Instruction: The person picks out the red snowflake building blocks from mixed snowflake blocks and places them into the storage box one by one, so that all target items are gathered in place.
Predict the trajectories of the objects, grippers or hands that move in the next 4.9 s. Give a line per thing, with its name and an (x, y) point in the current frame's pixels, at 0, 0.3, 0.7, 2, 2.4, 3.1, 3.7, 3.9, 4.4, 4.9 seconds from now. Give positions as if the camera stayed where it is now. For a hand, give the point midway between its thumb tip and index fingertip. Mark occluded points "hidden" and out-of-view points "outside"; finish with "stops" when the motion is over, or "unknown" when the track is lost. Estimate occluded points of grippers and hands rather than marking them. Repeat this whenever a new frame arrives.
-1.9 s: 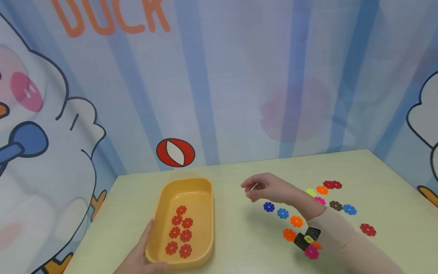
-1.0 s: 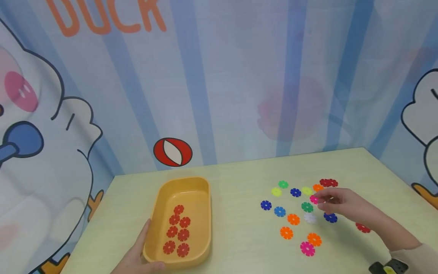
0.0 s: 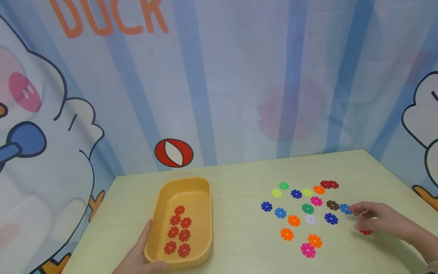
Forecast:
red snowflake block: (365, 230) (365, 230) (363, 227) (356, 220) (333, 207) (287, 199) (245, 192) (232, 192) (206, 196) (186, 201)
right hand: (339, 210) (343, 215) (346, 219) (341, 212) (321, 203) (279, 194) (241, 188) (229, 188) (205, 191) (187, 196)

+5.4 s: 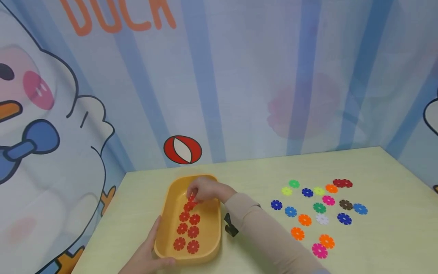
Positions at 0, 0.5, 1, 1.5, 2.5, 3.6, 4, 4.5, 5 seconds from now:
red snowflake block: (193, 200) (196, 206) stops
right hand: (193, 195) (196, 200) (197, 200) (194, 198) (248, 177) (321, 172) (329, 174) (329, 179) (330, 180)

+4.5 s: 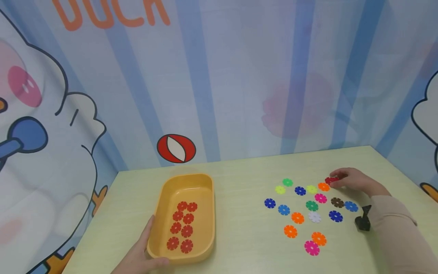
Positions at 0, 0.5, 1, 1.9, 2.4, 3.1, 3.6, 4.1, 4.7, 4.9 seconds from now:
red snowflake block: (331, 180) (332, 179) (333, 181) (297, 172) (268, 176) (216, 199) (192, 224) (193, 232) (197, 240) (198, 241)
right hand: (321, 177) (322, 178) (324, 176) (291, 166) (264, 170) (214, 191) (192, 212) (192, 221) (195, 228) (196, 229)

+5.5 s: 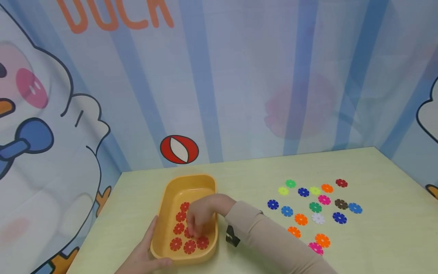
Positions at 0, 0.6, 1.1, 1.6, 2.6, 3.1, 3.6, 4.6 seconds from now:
red snowflake block: (342, 183) (342, 183) (342, 183) (342, 183) (342, 183) (341, 182) (343, 181) (302, 173)
right hand: (197, 229) (214, 201) (258, 185) (297, 175) (327, 177) (329, 179) (330, 179) (294, 168)

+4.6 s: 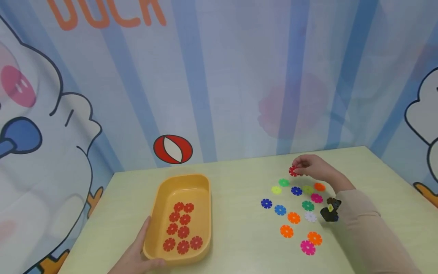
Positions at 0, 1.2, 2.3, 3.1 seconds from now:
red snowflake block: (294, 171) (215, 187) (188, 216) (195, 227)
right hand: (288, 167) (214, 182) (189, 208) (194, 218)

